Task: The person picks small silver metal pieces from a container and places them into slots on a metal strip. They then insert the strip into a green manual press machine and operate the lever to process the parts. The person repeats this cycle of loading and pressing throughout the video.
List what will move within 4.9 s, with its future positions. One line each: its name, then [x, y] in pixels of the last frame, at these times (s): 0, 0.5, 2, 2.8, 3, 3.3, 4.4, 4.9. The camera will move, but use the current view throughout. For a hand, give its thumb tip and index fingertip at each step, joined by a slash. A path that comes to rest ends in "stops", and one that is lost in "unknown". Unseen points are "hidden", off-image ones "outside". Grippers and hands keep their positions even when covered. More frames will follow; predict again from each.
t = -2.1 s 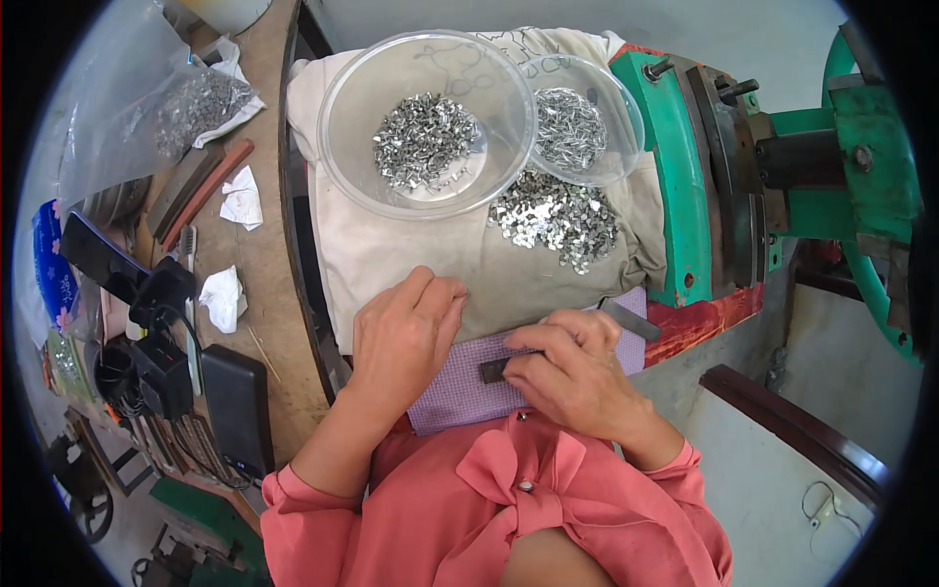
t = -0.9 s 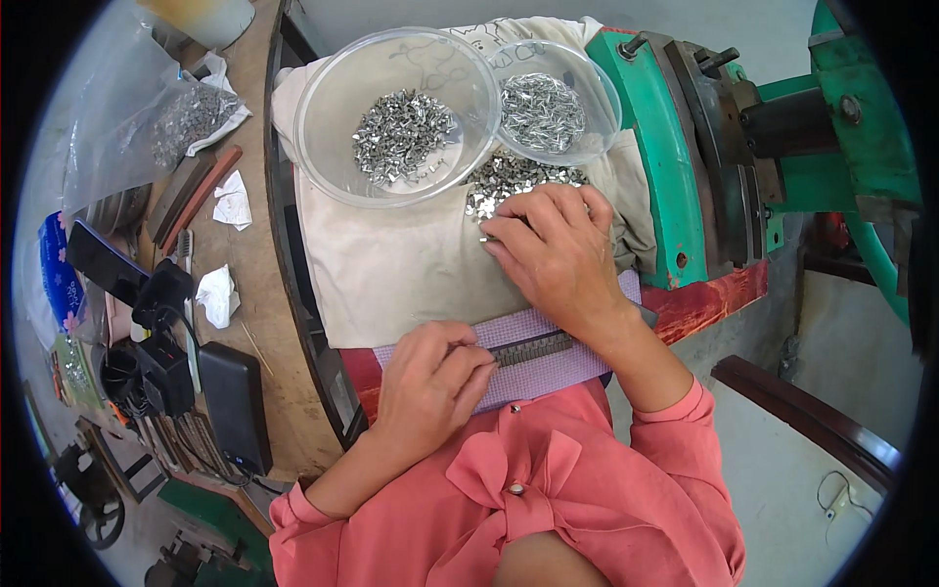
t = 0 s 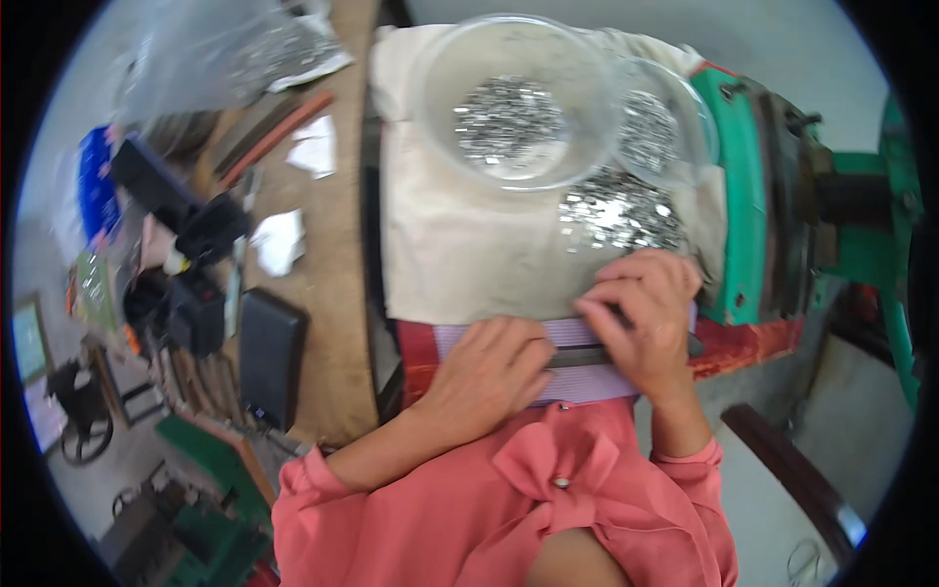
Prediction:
dark slotted metal strip: [569, 357] [562, 355] [580, 356] [580, 356] [580, 356] [580, 356] [569, 357] [545, 358]
left hand: [544, 378]/[545, 351] [533, 368]/[537, 337] [537, 234]/[540, 220] [513, 272]/[516, 260] [512, 273]/[516, 263] [520, 280]/[519, 270] [516, 300]/[522, 288] [513, 300]/[511, 293]
right hand: [586, 308]/[597, 299] [578, 339]/[587, 325] [585, 307]/[591, 303] [584, 254]/[595, 247] [583, 259]/[594, 252] [591, 274]/[598, 271] [593, 358]/[598, 352] [568, 375]/[560, 363]

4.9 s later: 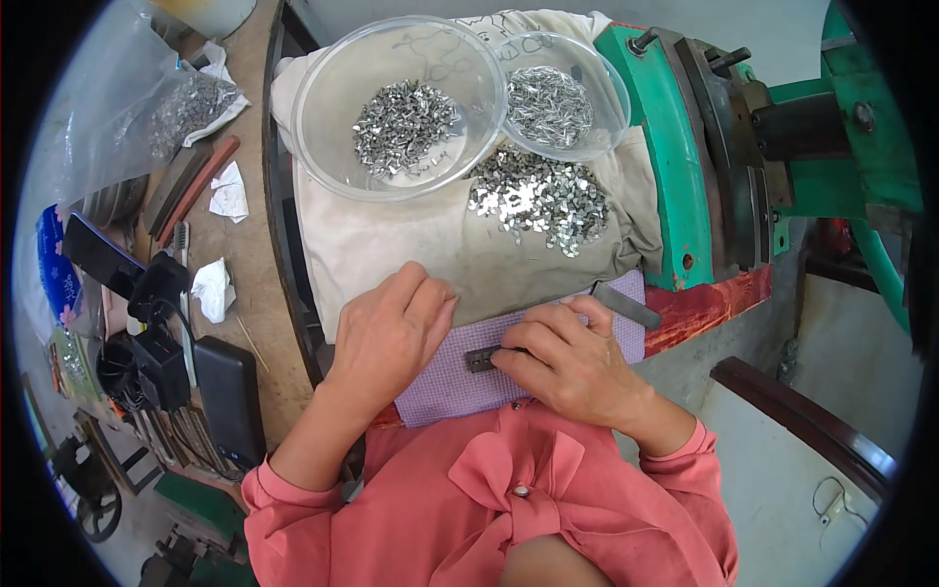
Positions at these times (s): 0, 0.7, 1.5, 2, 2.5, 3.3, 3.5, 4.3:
dark slotted metal strip: [487, 358] [521, 351] [517, 345] [519, 344] [499, 347] [513, 344] stops
left hand: [445, 305]/[440, 299] [487, 365]/[489, 359] [480, 367]/[480, 343] [492, 360]/[489, 346] [487, 367]/[484, 345] [477, 291]/[476, 278] [485, 242]/[486, 230] [488, 259]/[481, 246]
right hand: [517, 370]/[505, 360] [518, 308]/[528, 299] [539, 266]/[548, 258] [533, 274]/[540, 266] [517, 360]/[521, 346] [531, 255]/[531, 247] [528, 240]/[526, 236] [528, 256]/[537, 245]

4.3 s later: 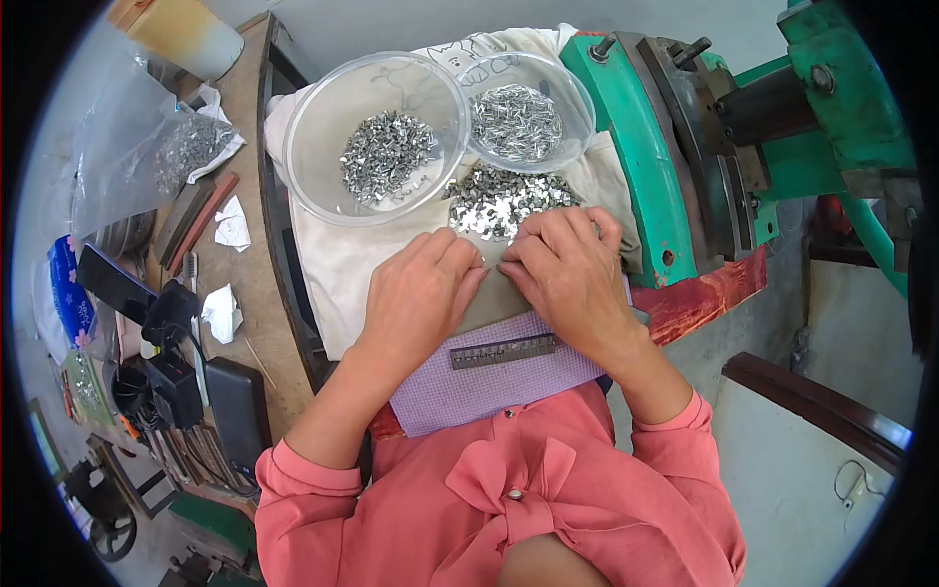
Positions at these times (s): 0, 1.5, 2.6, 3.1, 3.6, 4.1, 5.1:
dark slotted metal strip: [502, 351] [535, 347] [527, 350] [503, 352] [503, 352] [503, 352] [521, 350]
left hand: [475, 273]/[467, 261] [516, 360]/[516, 351] [508, 369]/[511, 339] [477, 252]/[475, 238] [465, 280]/[463, 272] [464, 320]/[467, 313] [507, 370]/[506, 344]
right hand: [513, 267]/[519, 256] [517, 285]/[522, 279] [543, 293]/[545, 280] [538, 269]/[540, 259] [512, 257]/[521, 250] [558, 347]/[561, 338] [554, 313]/[557, 303]

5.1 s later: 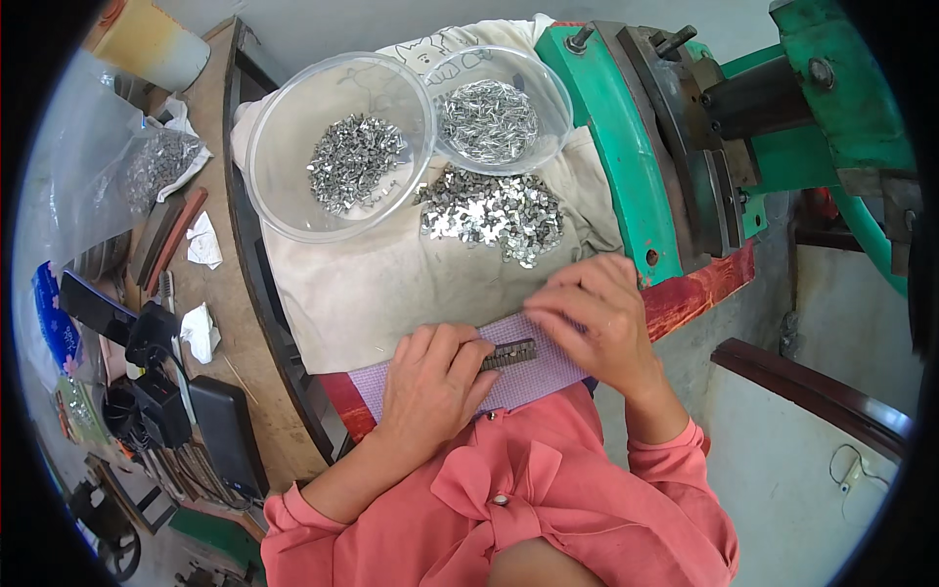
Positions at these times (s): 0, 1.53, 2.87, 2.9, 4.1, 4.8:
dark slotted metal strip: [502, 355] [496, 359] [454, 365] [453, 365] [463, 363] [463, 363]
left hand: [489, 375]/[486, 349] [491, 375]/[488, 357] [391, 350]/[389, 338] [390, 349]/[388, 336] [377, 357]/[373, 350] [456, 121]/[459, 105]
right hand: [534, 316]/[537, 307] [518, 361]/[519, 351] [498, 375]/[493, 359] [497, 375]/[491, 359] [459, 298]/[460, 289] [485, 234]/[491, 235]

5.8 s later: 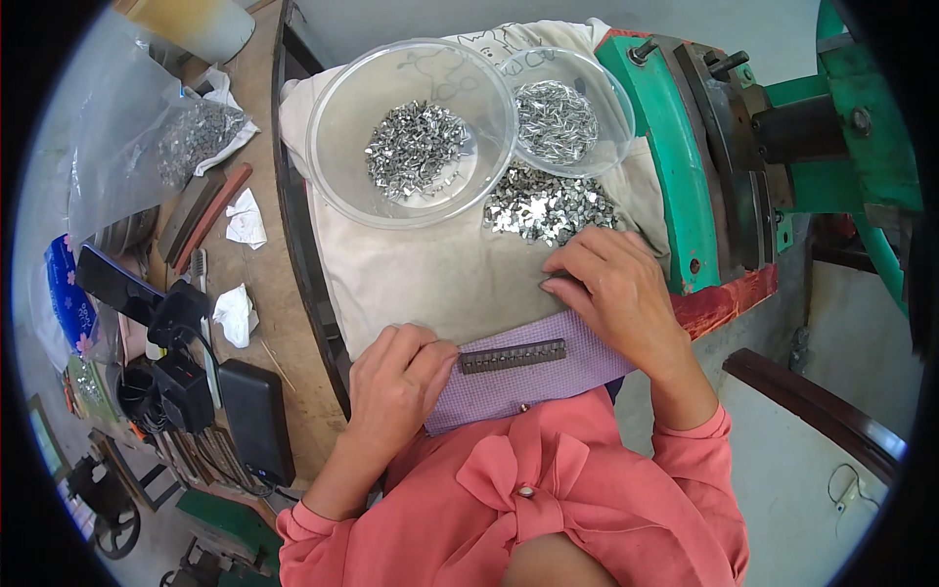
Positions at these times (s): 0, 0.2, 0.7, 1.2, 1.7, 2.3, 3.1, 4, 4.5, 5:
dark slotted metal strip: [512, 357] [512, 357] [512, 357] [512, 357] [512, 357] [513, 359] [502, 322] [508, 322] [525, 317] [518, 316]
left hand: [444, 360]/[445, 352] [447, 358]/[445, 351] [447, 359]/[447, 352] [416, 359]/[415, 355] [522, 228]/[535, 219] [449, 348]/[452, 330] [447, 348]/[447, 320] [465, 346]/[484, 326] [478, 351]/[503, 313] [494, 347]/[522, 307]
right hand: [559, 288]/[562, 272] [557, 287]/[561, 269] [563, 283]/[569, 269] [565, 296]/[566, 291] [577, 258]/[590, 252] [571, 352]/[580, 332] [554, 332]/[559, 306] [552, 333]/[554, 321] [586, 288]/[588, 278] [591, 140]/[584, 116]

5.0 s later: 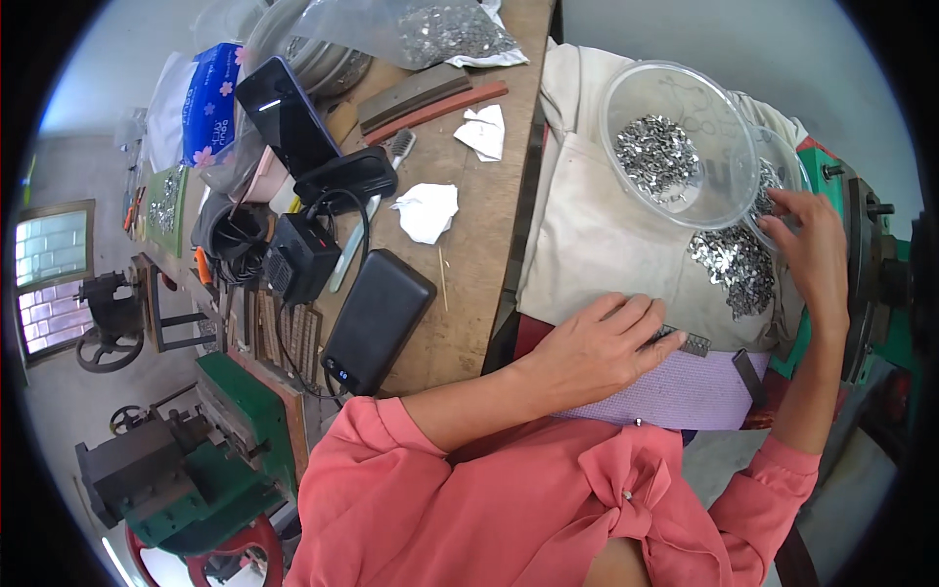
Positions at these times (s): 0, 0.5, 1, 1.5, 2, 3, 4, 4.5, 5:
pinch of thin silver metal pins: hidden [723, 189] [779, 177] [806, 174] [790, 175] [795, 178] hidden hidden hidden
left hand: [639, 355]/[679, 331] [622, 358]/[673, 323] [779, 236]/[803, 198] [805, 189]/[799, 168] [789, 175]/[779, 166] [791, 181]/[782, 174] [604, 336]/[620, 327] [604, 308]/[616, 304] [592, 295]/[604, 287]
right hand: [773, 220]/[774, 198] [736, 196]/[735, 190] [784, 185]/[773, 180] [814, 178]/[795, 172] [798, 172]/[774, 163] [803, 175]/[784, 174] [683, 323]/[691, 324] stops

